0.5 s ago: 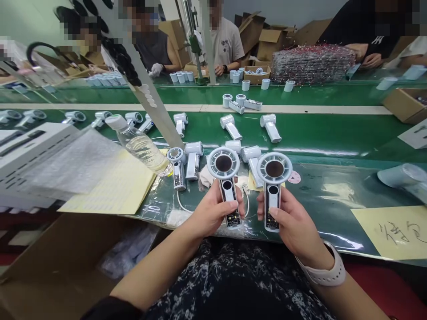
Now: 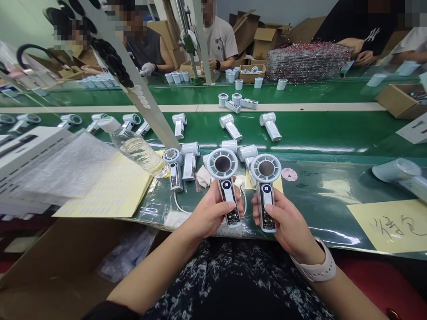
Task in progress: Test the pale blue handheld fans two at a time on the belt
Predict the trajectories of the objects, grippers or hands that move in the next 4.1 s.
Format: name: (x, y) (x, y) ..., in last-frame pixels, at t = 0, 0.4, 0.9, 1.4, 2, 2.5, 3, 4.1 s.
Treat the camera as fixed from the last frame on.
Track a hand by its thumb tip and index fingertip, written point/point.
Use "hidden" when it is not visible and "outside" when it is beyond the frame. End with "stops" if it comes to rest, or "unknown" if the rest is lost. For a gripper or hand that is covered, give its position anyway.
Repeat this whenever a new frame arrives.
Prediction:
pale blue handheld fan: (225, 181) (220, 183) (223, 185) (227, 187) (238, 194) (233, 197) (247, 217) (240, 180)
pale blue handheld fan: (266, 187) (263, 189) (266, 192) (271, 193) (270, 200) (273, 206) (295, 242) (264, 179)
left hand: (239, 204)/(235, 182) (235, 206)/(231, 184) (233, 199)/(233, 189) (238, 199)/(237, 189) (234, 192)/(232, 190) (245, 215)/(243, 194) (246, 211)/(252, 199) (241, 187)/(236, 183)
right hand: (261, 201)/(257, 196) (260, 204)/(254, 194) (264, 199)/(258, 207) (267, 198)/(260, 203) (279, 192)/(258, 196) (278, 193)/(265, 201) (299, 211)/(279, 208) (275, 180)/(263, 176)

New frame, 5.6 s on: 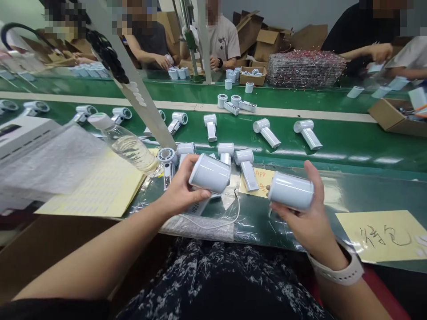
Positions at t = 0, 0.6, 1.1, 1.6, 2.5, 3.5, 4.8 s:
pale blue handheld fan: (209, 178) (337, 182) (414, 185) (414, 185) hidden hidden hidden
pale blue handheld fan: (290, 193) (396, 183) outside outside hidden hidden hidden
pale blue handheld fan: (308, 133) (308, 133) (319, 127) (291, 137) (171, 177) (177, 180) (181, 181)
pale blue handheld fan: (266, 132) (266, 132) (266, 132) (254, 137) (189, 163) (198, 170) (201, 169)
white charging cable: (217, 226) (217, 226) (217, 226) (217, 226) (220, 242) (209, 250) (214, 246)
left hand: (215, 197)/(207, 165) (216, 186)/(219, 177) (197, 191)/(201, 186) (191, 174)/(194, 174) (156, 173)/(198, 177) (166, 178)/(206, 184) (155, 183)/(205, 182)

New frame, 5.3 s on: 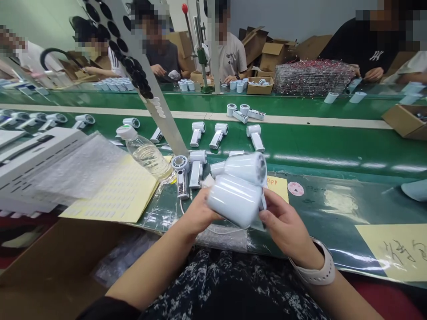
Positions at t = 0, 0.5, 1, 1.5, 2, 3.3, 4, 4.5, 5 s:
pale blue handheld fan: (234, 201) (228, 184) (233, 185) (227, 185) (236, 189) (243, 203) (247, 201) (251, 203) (247, 203)
pale blue handheld fan: (250, 173) (270, 191) (272, 193) (269, 198) (273, 195) (280, 209) (281, 205) (276, 205) (276, 206)
white charging cable: (238, 239) (247, 225) stops
left hand: (230, 213)/(232, 195) (240, 205)/(239, 187) (243, 210)/(241, 188) (237, 197)/(234, 187) (244, 202)/(242, 196) (250, 218)/(249, 206) (248, 206)/(248, 191) (248, 210)/(247, 194) (244, 207)/(247, 192)
right hand: (254, 209)/(247, 187) (264, 208)/(257, 192) (264, 207)/(259, 194) (265, 204)/(259, 200) (270, 201)/(260, 201) (282, 201)/(268, 210) (289, 197)/(276, 189) (276, 199)/(270, 185) (278, 197)/(265, 188)

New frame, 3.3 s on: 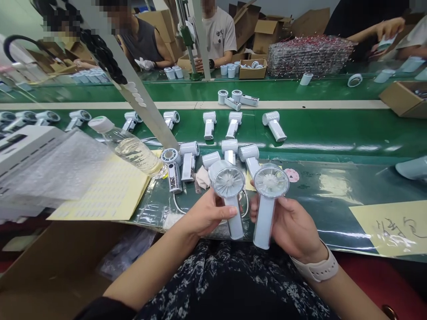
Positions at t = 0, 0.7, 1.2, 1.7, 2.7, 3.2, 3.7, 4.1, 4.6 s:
pale blue handheld fan: (230, 196) (236, 193) (241, 196) (238, 197) (231, 194) (227, 192) (267, 190) (408, 162) (392, 174)
pale blue handheld fan: (268, 201) (269, 196) (266, 196) (264, 198) hidden (271, 216) (273, 216) (415, 171) (425, 173)
left hand: (240, 210)/(240, 197) (238, 198)/(240, 182) (238, 203)/(239, 185) (233, 199)/(239, 183) unknown
right hand: (274, 190)/(260, 201) (282, 186)/(268, 178) (269, 189)/(263, 175) (271, 186)/(258, 178) (398, 249)/(399, 237) (272, 199)/(275, 183) (261, 202)/(272, 167) (372, 176)/(389, 164) unknown

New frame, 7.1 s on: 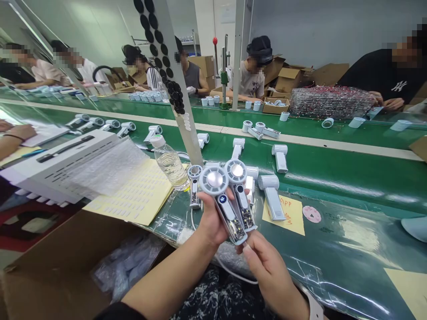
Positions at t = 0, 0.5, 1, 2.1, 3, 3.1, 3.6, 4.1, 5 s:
pale blue handheld fan: (221, 197) (226, 206) (225, 201) (252, 202) (256, 207) (258, 207) (256, 204) (259, 207) (261, 220)
pale blue handheld fan: (240, 190) (244, 193) (243, 195) (296, 213) (301, 224) (302, 224) (303, 221) (305, 223) (311, 233)
white charging cable: (237, 276) (235, 273) (247, 259) stops
left hand: (200, 192)/(231, 201) (202, 205)/(236, 211) (223, 205)/(238, 203) (259, 228)/(258, 206) (263, 224)/(258, 215) (263, 223)/(259, 216) (261, 218)/(257, 207) (265, 228)/(256, 210) (268, 239)/(268, 227)
right hand: (242, 243)/(242, 259) (249, 231)/(250, 254) (261, 228)/(257, 218) (284, 228)/(274, 222) (289, 232)/(280, 225) (288, 230)/(280, 225) (288, 227)/(281, 226) (293, 224)/(285, 222) (306, 223)/(292, 234)

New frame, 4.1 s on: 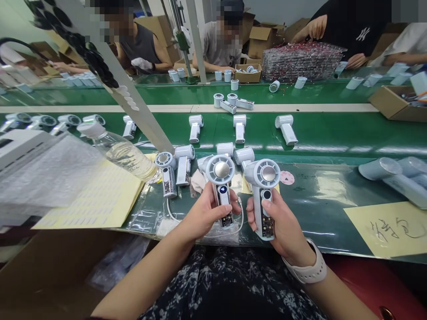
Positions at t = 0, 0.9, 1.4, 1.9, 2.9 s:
pale blue handheld fan: (222, 187) (223, 201) (235, 201) (242, 203) (241, 202)
pale blue handheld fan: (265, 194) (268, 204) (276, 205) (276, 203) (272, 203)
left hand: (235, 206)/(227, 189) (231, 218)/(238, 204) (237, 212)/(242, 191) (237, 224)/(239, 194) (241, 220)/(237, 195)
right hand: (261, 196)/(256, 195) (273, 192)/(260, 205) (286, 195)/(269, 196) (276, 192)/(269, 180) (277, 196)/(267, 179)

